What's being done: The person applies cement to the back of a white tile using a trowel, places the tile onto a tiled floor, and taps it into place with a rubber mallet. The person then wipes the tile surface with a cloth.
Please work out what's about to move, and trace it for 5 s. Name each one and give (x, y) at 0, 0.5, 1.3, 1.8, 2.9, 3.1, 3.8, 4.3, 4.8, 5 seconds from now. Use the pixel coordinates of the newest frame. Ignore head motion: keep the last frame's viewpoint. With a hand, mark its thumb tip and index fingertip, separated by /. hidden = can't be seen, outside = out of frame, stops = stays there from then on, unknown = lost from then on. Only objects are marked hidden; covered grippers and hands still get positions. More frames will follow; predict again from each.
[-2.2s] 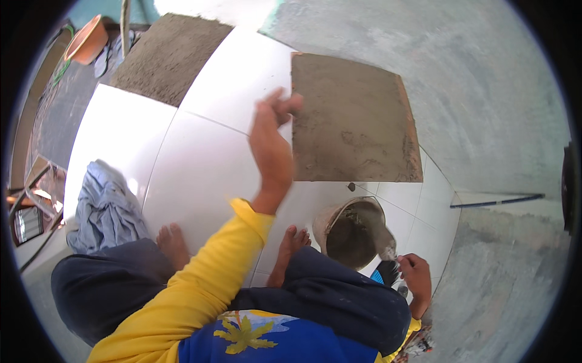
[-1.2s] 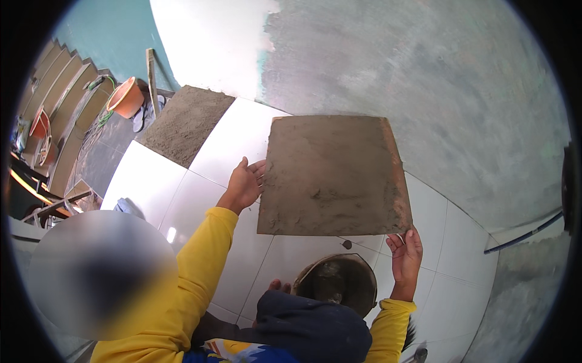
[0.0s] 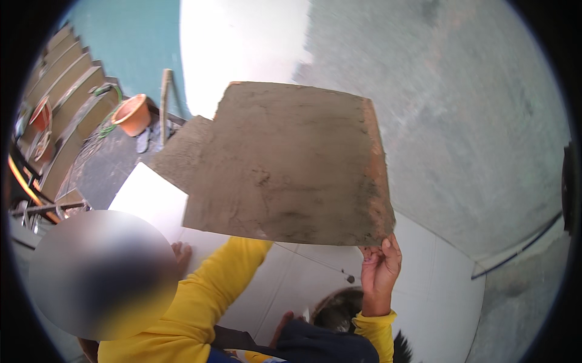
white square tile with cement-coated back: (293, 163) (247, 103) (149, 54) (99, 53) (173, 147) (183, 157) (199, 159) stops
left hand: (272, 187)/(283, 183) (262, 135)/(274, 134) (222, 69)/(238, 71) (118, 3)/(136, 1) (148, 125)/(134, 128) (162, 133)/(149, 132) (178, 137)/(167, 137) (179, 136)/(168, 137) (179, 136)/(172, 138) (177, 137)/(174, 138)
right hand: (388, 242)/(385, 229) (364, 137)/(371, 121) (118, 118)/(107, 94) (116, 61)/(108, 36) (197, 190)/(202, 197) (201, 196)/(207, 204) (215, 190)/(218, 200) (215, 189)/(221, 196) (217, 190)/(224, 196) (219, 191)/(226, 197)

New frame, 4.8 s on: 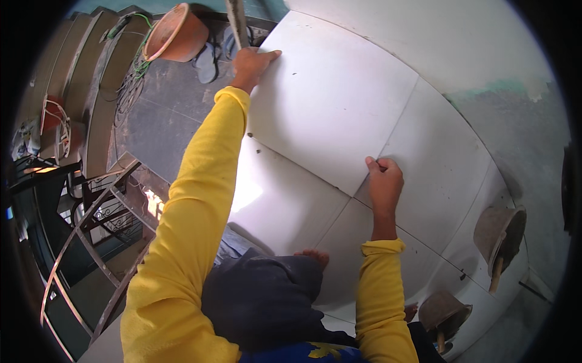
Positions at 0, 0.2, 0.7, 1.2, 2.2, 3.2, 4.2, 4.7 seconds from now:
white square tile with cement-coated back: (332, 100) (329, 99) (329, 102) (330, 101) (316, 97) (322, 109) stops
left hand: (277, 53)/(262, 55) (276, 55)/(267, 55) (271, 55)/(264, 53) (269, 54)/(257, 51) (317, 149)/(303, 122) (230, 148)/(216, 126) (282, 101)/(285, 80) (428, 342)/(443, 338)
right hand: (369, 159)/(375, 165) (371, 159)/(377, 165) (369, 158)/(378, 165) (365, 156)/(376, 167) (380, 155)/(386, 165) (380, 157)/(386, 167) (516, 304)/(517, 304) outside

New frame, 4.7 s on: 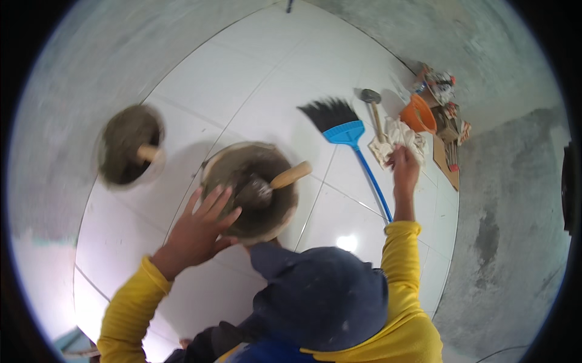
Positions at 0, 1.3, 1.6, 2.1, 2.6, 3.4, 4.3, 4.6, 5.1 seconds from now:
rubber mallet with wooden handle: (373, 104) (374, 112) (376, 103) (326, 54) outside (124, 295) (118, 270) (110, 269) (95, 285)
left hand: (232, 242)/(235, 209) (126, 160)/(127, 158) (81, 195)/(84, 188) unknown
right hand: (396, 145)/(391, 148) (374, 142)/(379, 145) (360, 125)/(366, 124) (323, 85)/(324, 80) (97, 103)/(107, 94) (132, 315)/(128, 305) (128, 299)/(126, 292) (122, 301)/(122, 294) (111, 312)/(111, 302)

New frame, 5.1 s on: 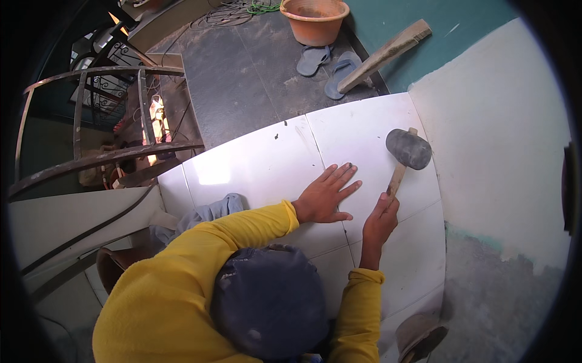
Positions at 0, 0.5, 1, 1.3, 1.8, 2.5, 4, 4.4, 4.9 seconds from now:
rubber mallet with wooden handle: (404, 161) (403, 164) (410, 189) (404, 197) (407, 223) (411, 196) (387, 175) (386, 201) (388, 182)
left hand: (352, 218)/(360, 181) (352, 218)/(359, 181) (345, 223)/(356, 178) (345, 222)/(356, 177) (329, 228)/(340, 206) (334, 231)/(343, 209) (332, 222)/(341, 202) (327, 204)/(330, 181) (327, 204)/(330, 181)
right hand: (381, 194)/(384, 197) (380, 195)/(382, 202) (384, 211)/(385, 219) (383, 227)/(385, 235) (380, 252)/(384, 254) (377, 224)/(381, 228) (361, 212)/(365, 215) (356, 222)/(361, 226) (352, 209)/(359, 214)

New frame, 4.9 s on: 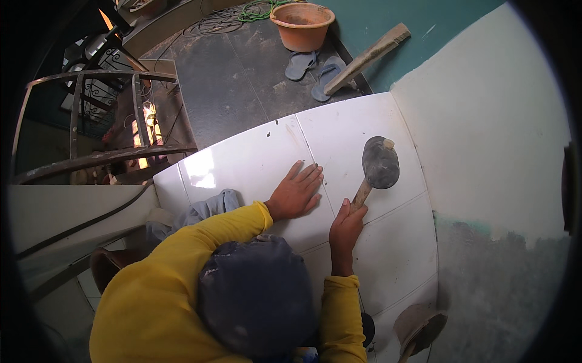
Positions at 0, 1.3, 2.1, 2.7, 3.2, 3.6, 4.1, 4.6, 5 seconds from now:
rubber mallet with wooden handle: (375, 173) (389, 201) (368, 206) (320, 189) (363, 186) (374, 184) (391, 178) (397, 173) (395, 187)
left hand: (318, 198)/(320, 176) (324, 229)/(336, 215) (329, 228)/(339, 214) (305, 155)/(313, 111) (308, 162)/(312, 113) (308, 162)/(313, 114) (337, 189)/(351, 165) (355, 214)/(371, 197) (357, 215)/(372, 197)
right hand: (342, 201)/(349, 205) (368, 226)/(372, 231) (358, 237)/(359, 245) (334, 223)/(341, 230) (354, 214)/(360, 225) (358, 217)/(362, 228) (373, 214)/(374, 225) (383, 208)/(385, 218) (384, 213)/(383, 224)

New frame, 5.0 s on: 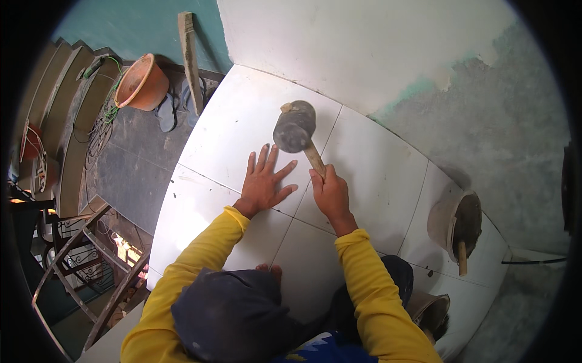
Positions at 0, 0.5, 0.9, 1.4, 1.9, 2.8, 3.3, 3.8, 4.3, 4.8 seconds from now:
rubber mallet with wooden handle: (301, 136) (329, 158) (309, 167) (322, 160) (311, 152) (297, 177) (338, 177) (300, 154) (348, 158) (361, 197)
left hand: (295, 187)/(295, 160) (278, 222)/(275, 202) (281, 225)/(277, 203) (281, 221)/(278, 201) (259, 207)/(255, 187) (219, 171)/(197, 158) (286, 207)/(259, 174) (286, 200)/(260, 165) (282, 210)/(268, 181) (291, 234)/(290, 212)
right hand: (311, 167)/(322, 175) (335, 196)/(340, 198) (320, 203)/(328, 204) (319, 197)/(326, 198) (311, 196)/(313, 201) (299, 217)/(305, 222) (315, 216)/(319, 219) (299, 199)/(304, 203) (345, 202)/(340, 213) (357, 227)/(347, 239)

